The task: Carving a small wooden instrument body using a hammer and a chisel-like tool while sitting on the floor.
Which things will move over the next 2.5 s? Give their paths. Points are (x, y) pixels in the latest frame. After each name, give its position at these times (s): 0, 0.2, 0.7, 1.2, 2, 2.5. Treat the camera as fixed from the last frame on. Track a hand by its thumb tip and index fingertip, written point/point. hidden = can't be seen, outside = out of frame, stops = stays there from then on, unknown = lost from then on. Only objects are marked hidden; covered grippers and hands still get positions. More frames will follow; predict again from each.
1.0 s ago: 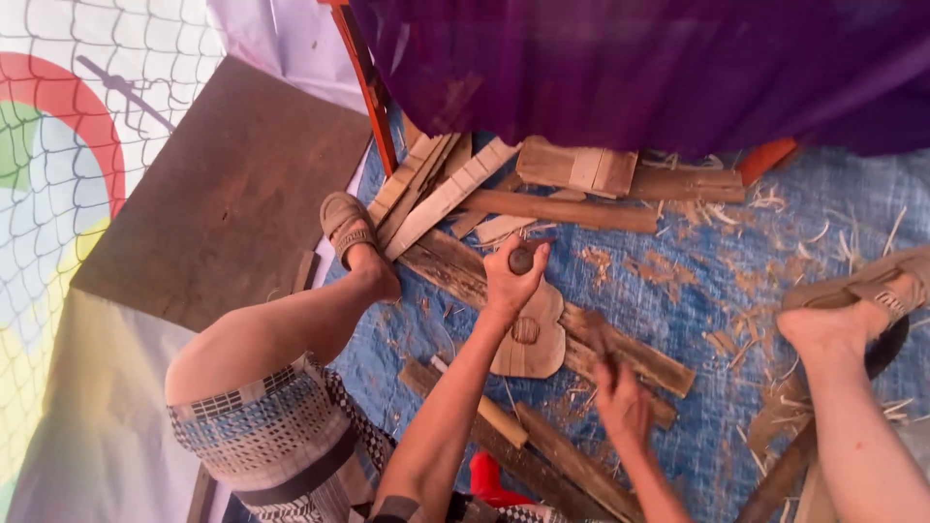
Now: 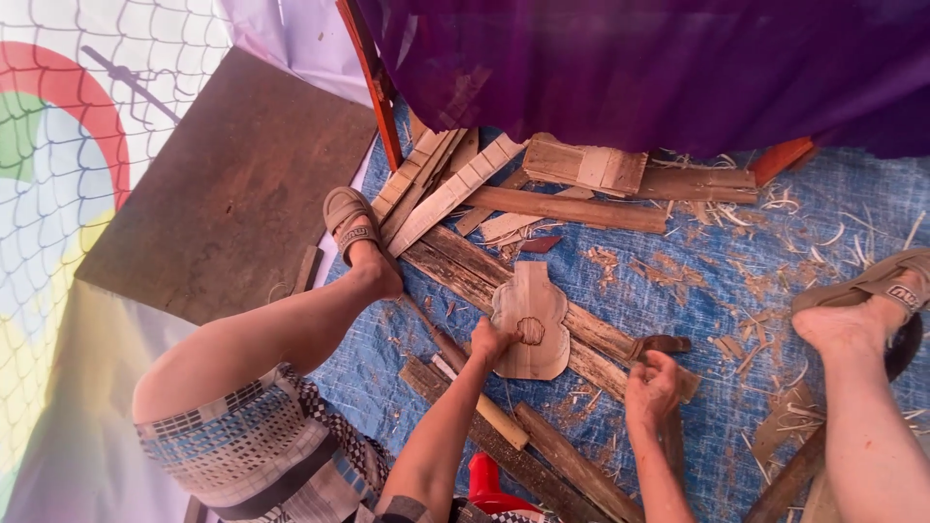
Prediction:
guitar-shaped wooden instrument body: (529, 323) (550, 315) (616, 286) (611, 278) (536, 291) (538, 298)
left hand: (522, 335)/(500, 329) (536, 320)/(534, 317) (595, 304)/(592, 292) (592, 302)/(587, 286) (542, 325)/(532, 331) (513, 423)/(528, 413)
right hand: (641, 367)/(652, 352) (625, 343)/(632, 338) (653, 331)/(660, 308) (640, 335)/(653, 305) (584, 365)/(585, 358) (590, 374)/(590, 367)

